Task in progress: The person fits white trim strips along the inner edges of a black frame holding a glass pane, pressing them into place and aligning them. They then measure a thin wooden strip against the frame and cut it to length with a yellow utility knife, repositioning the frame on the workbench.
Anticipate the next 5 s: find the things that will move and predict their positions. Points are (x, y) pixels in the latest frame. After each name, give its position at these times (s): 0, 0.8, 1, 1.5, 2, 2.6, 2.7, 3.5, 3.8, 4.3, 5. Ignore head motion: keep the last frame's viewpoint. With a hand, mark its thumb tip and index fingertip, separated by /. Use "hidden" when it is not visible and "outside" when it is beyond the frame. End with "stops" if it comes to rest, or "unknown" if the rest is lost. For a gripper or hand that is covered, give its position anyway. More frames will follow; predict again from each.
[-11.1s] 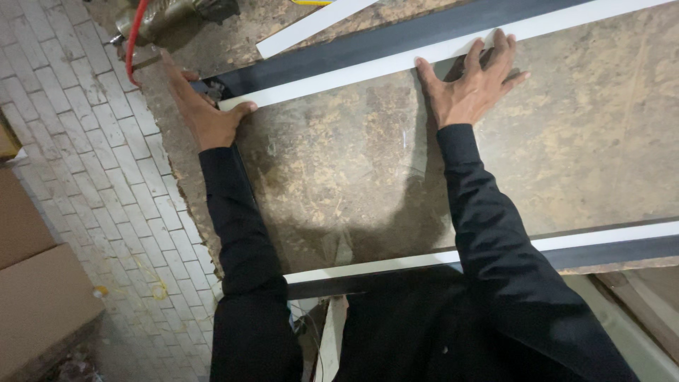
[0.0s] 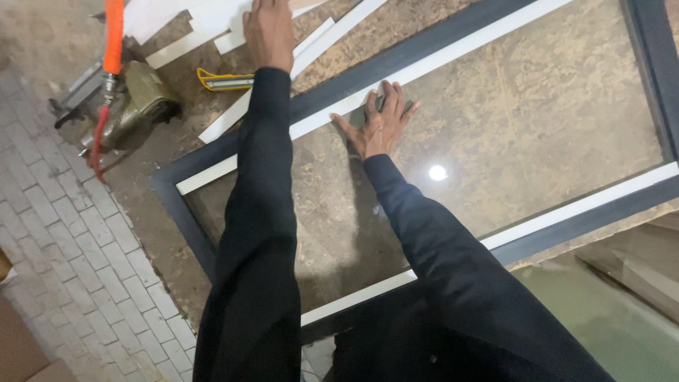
thin wooden strip: hidden (371, 147) (379, 142) (406, 131) (479, 173) (565, 205) (562, 202) (539, 186) (542, 173) (559, 172) (545, 176)
yellow utility knife: (228, 81) (228, 81) (228, 81) (228, 81) (241, 72) (339, 210) (386, 251) (406, 282) (404, 275) (399, 275) (392, 284)
left hand: (284, 5)/outside (362, 221)/(332, 203) (389, 232)/(362, 208) (387, 244)/(368, 211) (234, 65)/(234, 55) (330, 221)/(319, 203) (382, 256)/(373, 236) (391, 285)/(385, 261) (391, 278)/(382, 256) (389, 281)/(377, 259) (382, 281)/(373, 262)
right hand: (332, 117)/(369, 92) (381, 140)/(360, 115) (387, 141)/(368, 115) (411, 153)/(397, 109) (468, 196)/(483, 160) (540, 240)/(552, 213) (542, 242)/(553, 212) (530, 223)/(560, 192) (526, 214)/(555, 184) (550, 203)/(567, 183) (534, 211)/(561, 183)

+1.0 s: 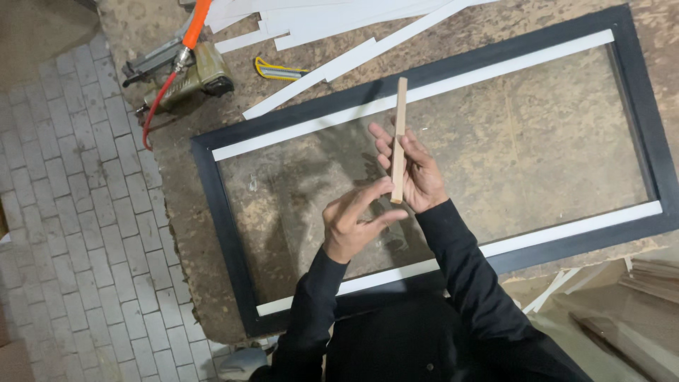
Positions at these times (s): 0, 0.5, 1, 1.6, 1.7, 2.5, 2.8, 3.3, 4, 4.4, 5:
thin wooden strip: (400, 140) (425, 130) (482, 187) (557, 232) (555, 230) (535, 216) (539, 207) (554, 206) (541, 209) (541, 213) (548, 212)
yellow utility knife: (282, 71) (282, 71) (290, 74) (353, 198) (389, 247) (403, 287) (401, 280) (397, 280) (388, 288) stops
left hand: (400, 208)/(382, 178) (396, 221)/(384, 187) (284, 68)/(285, 61) (343, 211)/(336, 193) (384, 254)/(378, 234) (387, 290)/(385, 264) (388, 285)/(383, 260) (385, 288)/(377, 263) (378, 287)/(372, 265) stops
right hand: (407, 139)/(394, 116) (428, 147)/(419, 112) (470, 206)/(487, 178) (532, 263)/(546, 238) (535, 267)/(546, 239) (525, 251)/(554, 224) (522, 245)/(550, 219) (545, 235)/(561, 217) (530, 241)/(556, 217) (528, 250)/(558, 216) (531, 247)/(563, 216)

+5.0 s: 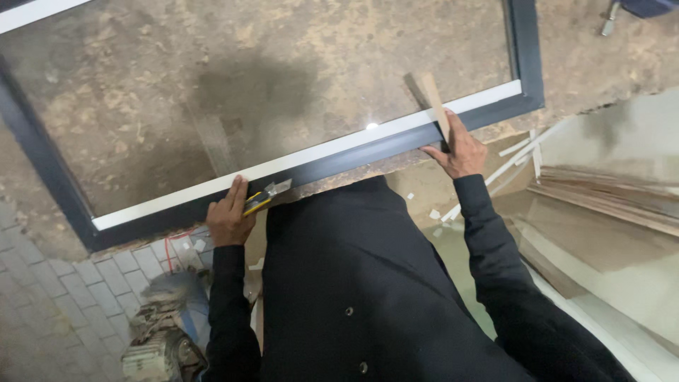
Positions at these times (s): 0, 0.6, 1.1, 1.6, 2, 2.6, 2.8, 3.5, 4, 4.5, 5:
thin wooden strip: (437, 108) (485, 91) (501, 84) (516, 85) (529, 85) (292, 93) (277, 79) (275, 85) (269, 85) stops
yellow utility knife: (261, 199) (259, 202) (264, 196) (266, 192) (259, 198) (264, 129) (268, 125) (274, 133) (281, 137) (284, 139) (278, 133)
left hand: (254, 202)/(244, 179) (254, 203)/(244, 180) (259, 203)/(244, 178) (255, 201)/(241, 178) (259, 202)/(233, 181) (283, 145)/(280, 137) (287, 142)/(280, 129) (292, 148)/(283, 141) (293, 150)/(281, 145) stops
right hand: (420, 149)/(450, 110) (446, 143)/(504, 93) (462, 139)/(517, 92) (476, 133)/(508, 113) (497, 124)/(528, 101) (289, 89)/(279, 76) (273, 84)/(263, 75) (290, 135)/(288, 109) (290, 138)/(290, 117) (290, 139)/(289, 115) (297, 163)/(286, 147)

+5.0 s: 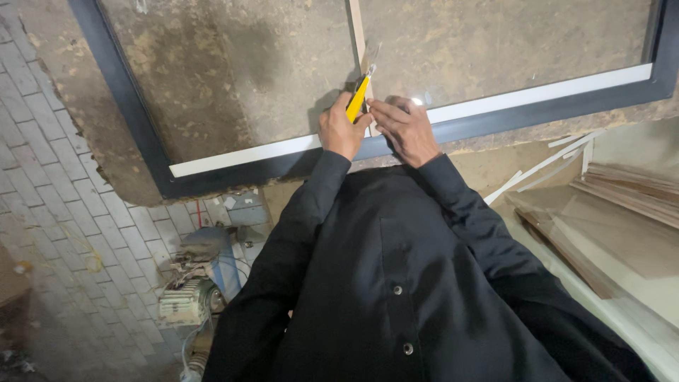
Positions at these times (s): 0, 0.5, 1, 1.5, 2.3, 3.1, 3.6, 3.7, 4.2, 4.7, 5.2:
thin wooden strip: (359, 42) (358, 61) (356, 67) (355, 64) (345, 55) stops
yellow utility knife: (360, 94) (330, 92) (294, 79) (321, 73) (329, 93) (329, 95) (328, 98) (327, 97) (321, 78) (322, 73) (331, 87)
left hand: (371, 115)/(355, 108) (322, 106)/(324, 88) (314, 114)/(336, 110) (336, 127)/(346, 125) (354, 146)/(366, 137) (358, 148)/(369, 137) (361, 147)/(369, 135) (361, 147)/(368, 134) (356, 134)/(365, 126) (355, 131)/(364, 122) (351, 145)/(361, 136)
right hand: (379, 129)/(372, 110) (372, 136)/(370, 119) (379, 156)/(365, 136) (373, 161)/(364, 133) (373, 166)/(363, 151) (374, 166)/(362, 146) (375, 162)/(364, 140) stops

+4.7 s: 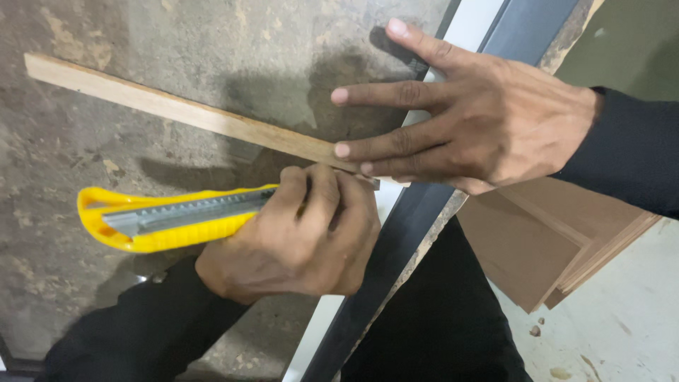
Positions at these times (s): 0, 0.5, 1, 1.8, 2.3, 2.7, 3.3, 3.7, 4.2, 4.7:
yellow utility knife: (212, 214) (251, 200) (259, 206) (234, 221) (191, 214) (250, 198) (261, 209) (261, 226) (219, 224) (229, 209)
left hand: (351, 195)/(347, 168) (372, 216)/(369, 188) (381, 207)/(373, 180) (368, 196)/(361, 166) (338, 187)/(333, 160) (375, 209)/(368, 183) (389, 201)/(377, 176) (382, 208)/(362, 175) (362, 204)/(346, 168) (360, 209)/(356, 183)
right hand: (429, 191)/(369, 174) (428, 182)/(376, 173) (434, 182)/(378, 172) (427, 187)/(374, 177) (429, 182)/(375, 174) (432, 177)/(376, 174) (434, 177)/(382, 173) (441, 178)/(380, 173) (429, 188)/(374, 177) (438, 187)/(380, 172)

